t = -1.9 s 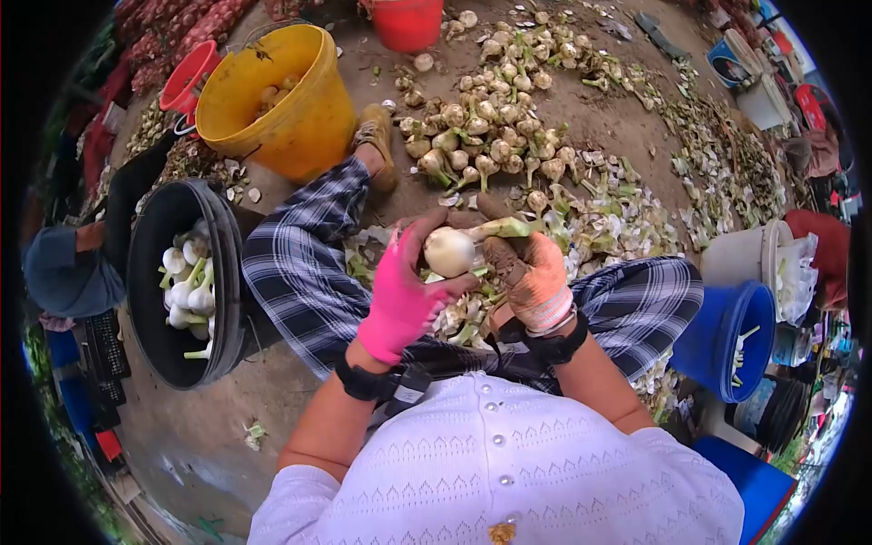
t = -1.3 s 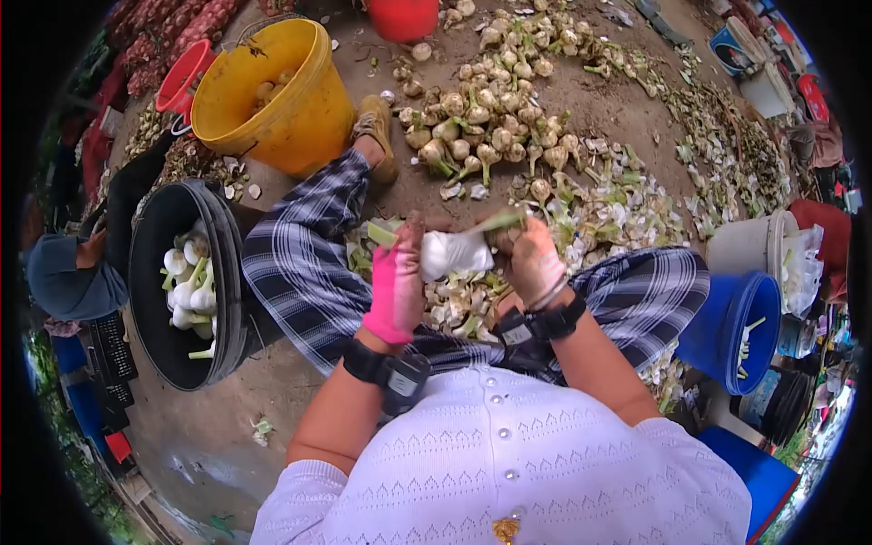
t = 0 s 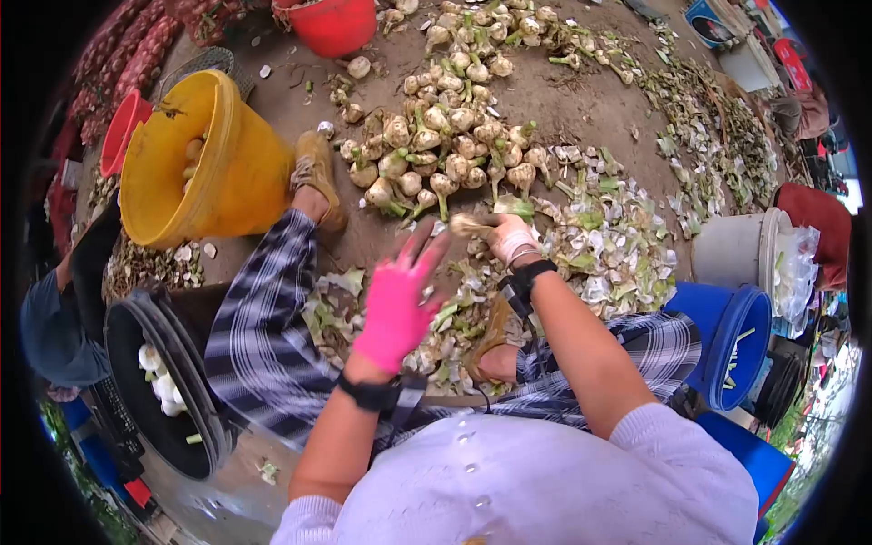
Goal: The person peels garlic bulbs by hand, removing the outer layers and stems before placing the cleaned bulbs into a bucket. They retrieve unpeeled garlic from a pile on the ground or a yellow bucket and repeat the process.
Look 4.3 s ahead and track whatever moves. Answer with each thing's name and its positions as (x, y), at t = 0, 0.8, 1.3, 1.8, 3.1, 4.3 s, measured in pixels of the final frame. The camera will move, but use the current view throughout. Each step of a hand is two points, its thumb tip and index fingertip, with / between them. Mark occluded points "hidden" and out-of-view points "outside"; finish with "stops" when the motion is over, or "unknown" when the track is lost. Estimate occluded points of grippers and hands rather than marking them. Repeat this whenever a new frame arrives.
garlic bulb with stem: (466, 225) (572, 360) (470, 371) (398, 336) (412, 373) (132, 196)
left hand: (442, 286)/(437, 237) (580, 383)/(577, 321) (480, 377)/(465, 344) (380, 381)/(385, 308) (416, 386)/(405, 330) (143, 228)/(164, 185)
right hand: (482, 233)/(481, 224) (610, 344)/(613, 314) (486, 368)/(471, 352) (427, 355)/(427, 344) (436, 363)/(434, 346) (446, 302)/(439, 283)

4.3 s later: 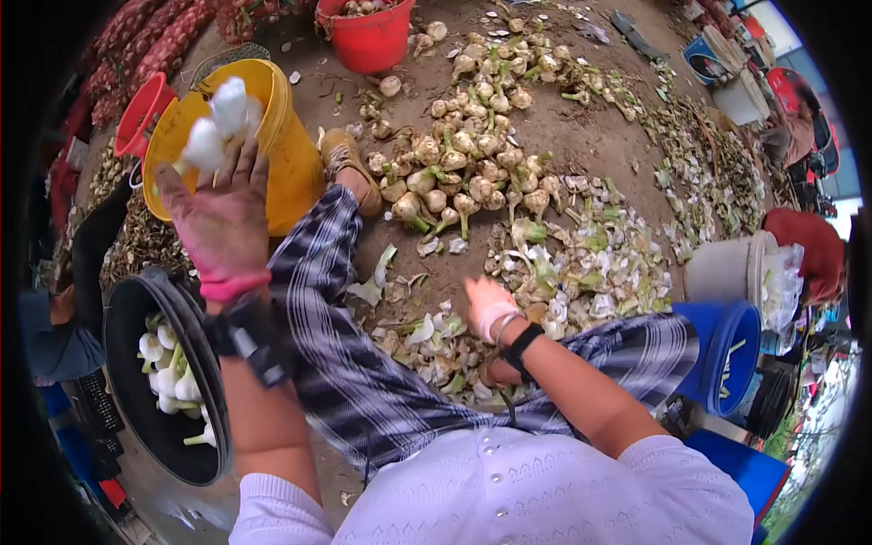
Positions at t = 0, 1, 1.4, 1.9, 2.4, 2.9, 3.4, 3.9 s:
garlic bulb with stem: hidden (457, 260) (496, 305) (499, 305) (479, 329) (463, 328) (393, 259) (290, 163)
left hand: (218, 175)/(238, 144) (465, 289)/(443, 236) (509, 321)/(483, 271) (501, 319)/(499, 285) (512, 349)/(482, 297) (471, 308)/(466, 301) (402, 256)/(389, 218) (282, 170)/(290, 151)
right hand: (474, 309)/(467, 291) (466, 251)/(466, 243) (519, 288)/(511, 258) (529, 295)/(522, 279) (490, 329)/(486, 304) (493, 338)/(493, 301) (420, 260)/(418, 247) (410, 224)/(411, 209)

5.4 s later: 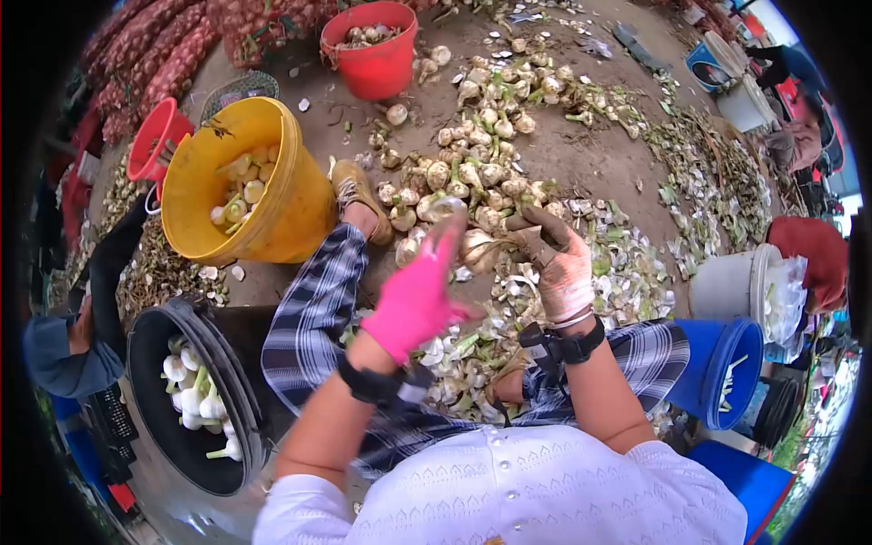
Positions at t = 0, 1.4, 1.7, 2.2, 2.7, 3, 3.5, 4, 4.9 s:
garlic bulb with stem: (480, 249) (500, 378) (476, 379) (439, 374) (267, 413) hidden hidden hidden hidden
garlic bulb with stem: (409, 251) (409, 251) (409, 251) (409, 251) (409, 251) (409, 251) (440, 286) (496, 347) (442, 340)
left hand: (469, 294)/(460, 218) (471, 369)/(525, 365) (486, 370)/(486, 350) (420, 362)/(435, 347) (244, 421)/(229, 371) (270, 316)/(258, 282) (462, 326)/(436, 264) (514, 391)/(511, 354) (433, 352)/(447, 337)
right hand: (527, 232)/(523, 214) (542, 366)/(529, 347) (503, 396)/(492, 378) (496, 356)/(493, 338) (482, 340)/(485, 321) (424, 266)/(427, 245) (478, 284)/(476, 227) (543, 369)/(539, 345) (510, 343)/(503, 324)

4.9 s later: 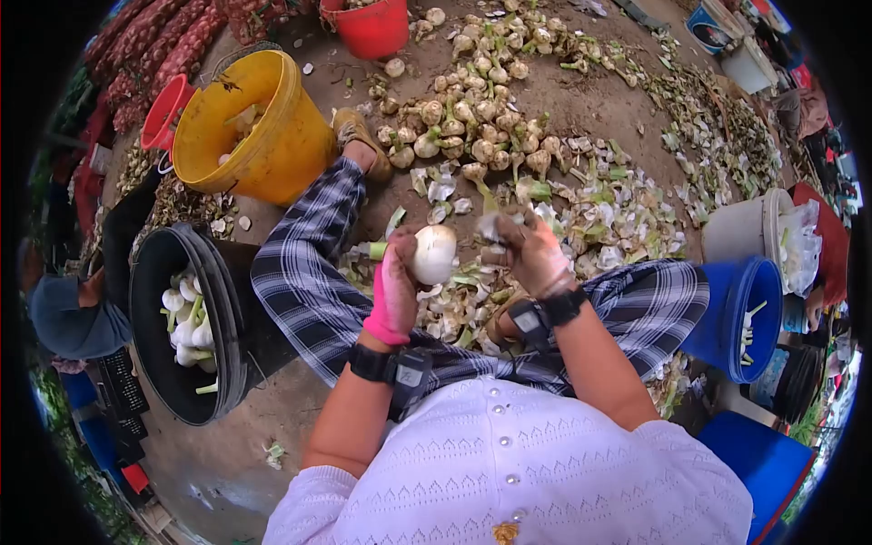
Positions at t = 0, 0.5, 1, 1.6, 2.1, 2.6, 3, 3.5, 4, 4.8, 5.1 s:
garlic bulb with stem: (432, 253) (436, 236) (427, 253) (409, 235) hidden hidden hidden hidden hidden hidden hidden
garlic bulb with stem: (476, 173) (476, 173) (476, 173) (476, 173) (464, 193) (450, 218) (439, 239) (468, 222) (403, 208) (369, 212) (157, 308)
left hand: (409, 236)/(428, 228) (438, 243)/(424, 214) (408, 240)/(416, 222) (386, 198)/(397, 193) (274, 192)/(253, 172) (499, 238)/(477, 181) (487, 264)/(483, 216) (453, 234)/(467, 224) (377, 212)/(373, 202) (344, 211)/(366, 194) (142, 302)/(145, 287)
right hand: (491, 226)/(486, 214) (461, 259)/(471, 236) (471, 235)/(474, 220) (446, 186)/(429, 192) (491, 187)/(494, 183) (481, 207)/(482, 184) (496, 253)/(500, 219) (458, 278)/(449, 270) (489, 266)/(501, 224) (503, 288)/(494, 265) (519, 190)/(529, 185)

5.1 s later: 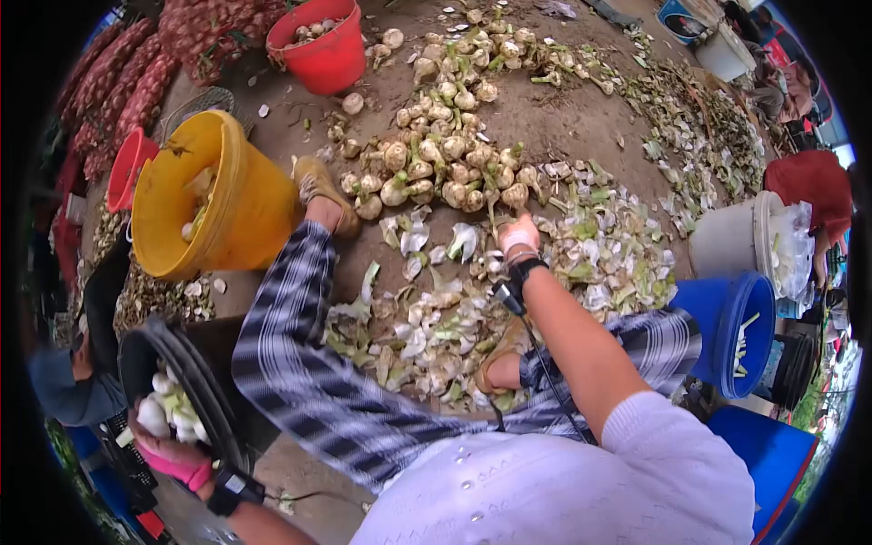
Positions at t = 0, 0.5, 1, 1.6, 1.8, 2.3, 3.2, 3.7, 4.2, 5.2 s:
garlic bulb with stem: (515, 196) (460, 234) (446, 350) (417, 364) (415, 398) (384, 341) (384, 280) (369, 276) (298, 298) hidden
left hand: (139, 419)/(137, 399) (470, 284)/(458, 224) (459, 360)/(420, 307) (378, 355)/(406, 328) (398, 371)/(400, 329) (361, 307)/(386, 259) (350, 262)/(388, 236) (348, 273)/(365, 259) (274, 304)/(282, 287) (448, 333)/(397, 283)
right hand: (496, 233)/(506, 224) (488, 241)/(487, 228) (472, 321)/(466, 304) (491, 306)/(483, 279) (445, 380)/(431, 329) (428, 348)/(414, 306) (419, 290)/(416, 268) (453, 317)/(440, 291) (453, 272)/(446, 259) (436, 308)/(434, 273)

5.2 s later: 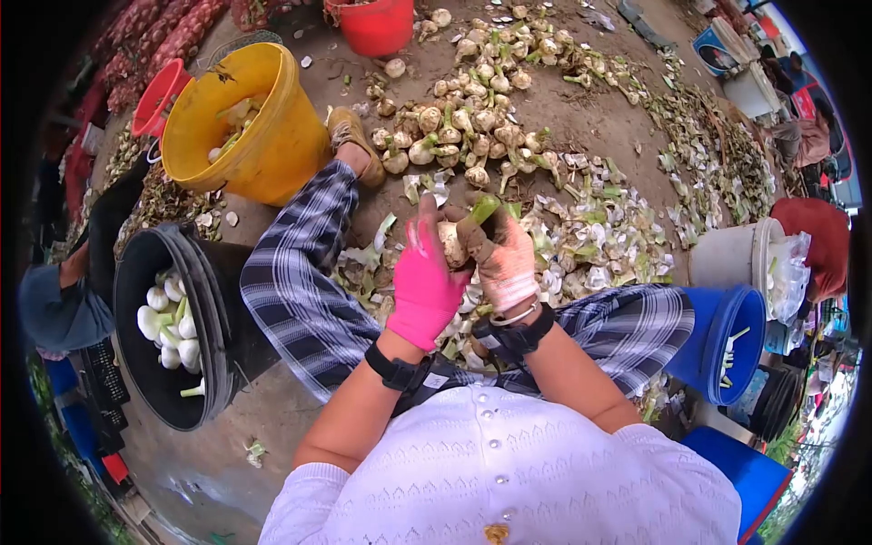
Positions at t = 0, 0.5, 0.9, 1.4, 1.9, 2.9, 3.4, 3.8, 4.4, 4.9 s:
garlic bulb with stem: (454, 243) (451, 260) (427, 272) (408, 254) (411, 252) hidden hidden hidden hidden hidden
garlic bulb with stem: (477, 176) (477, 176) (477, 176) (477, 176) (477, 176) (453, 222) (454, 251) (418, 276) (401, 249) (371, 196)
left hand: (466, 263)/(430, 202) (460, 272)/(441, 222) (417, 250)/(415, 221) (398, 238)/(390, 222) (386, 238)/(410, 225) (466, 242)/(434, 190) (454, 274)/(444, 228) (399, 244)/(422, 232) (373, 222)/(390, 217) (359, 191)/(358, 170)
right hand: (466, 223)/(466, 197) (489, 255)/(474, 237) (454, 269)/(448, 249) (444, 273)/(451, 252) (475, 262)/(462, 237) (470, 197)/(462, 185) (500, 247)/(492, 230) (485, 282)/(477, 245) (479, 236)/(466, 232) (393, 199)/(391, 198)

